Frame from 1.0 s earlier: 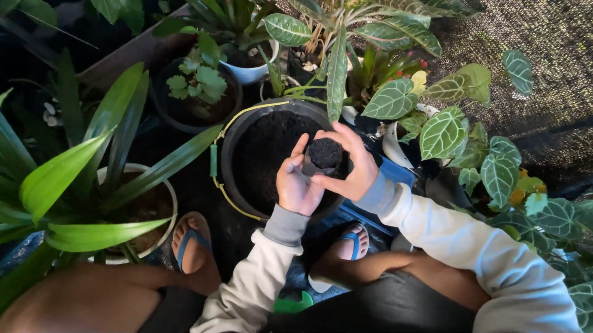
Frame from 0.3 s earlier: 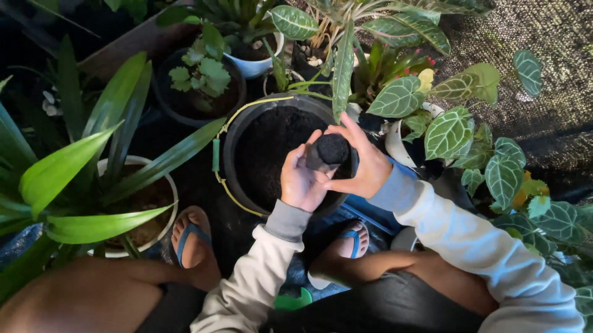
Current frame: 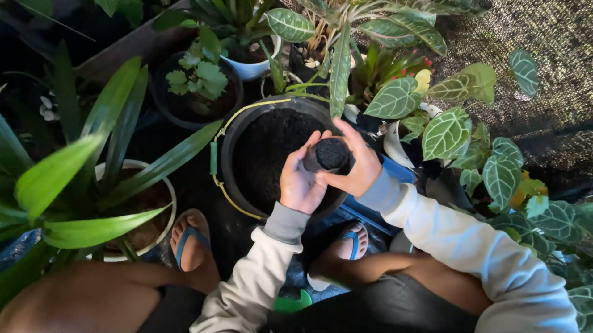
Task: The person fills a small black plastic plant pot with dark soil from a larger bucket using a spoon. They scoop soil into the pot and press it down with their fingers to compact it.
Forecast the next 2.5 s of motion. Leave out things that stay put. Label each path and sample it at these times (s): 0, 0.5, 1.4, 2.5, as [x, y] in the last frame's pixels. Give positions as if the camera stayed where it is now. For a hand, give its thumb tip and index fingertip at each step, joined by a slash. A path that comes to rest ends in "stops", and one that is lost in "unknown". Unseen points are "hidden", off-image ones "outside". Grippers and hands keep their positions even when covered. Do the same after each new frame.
small black plastic pot with soil: [327, 156] [325, 149] [319, 147] [364, 138]
left hand: [304, 148]/[318, 133] [299, 131]/[320, 119] [297, 136]/[316, 126] [298, 137]/[327, 134]
right hand: [318, 175]/[340, 116] [323, 175]/[345, 108] [333, 168]/[352, 106] [352, 162]/[403, 100]

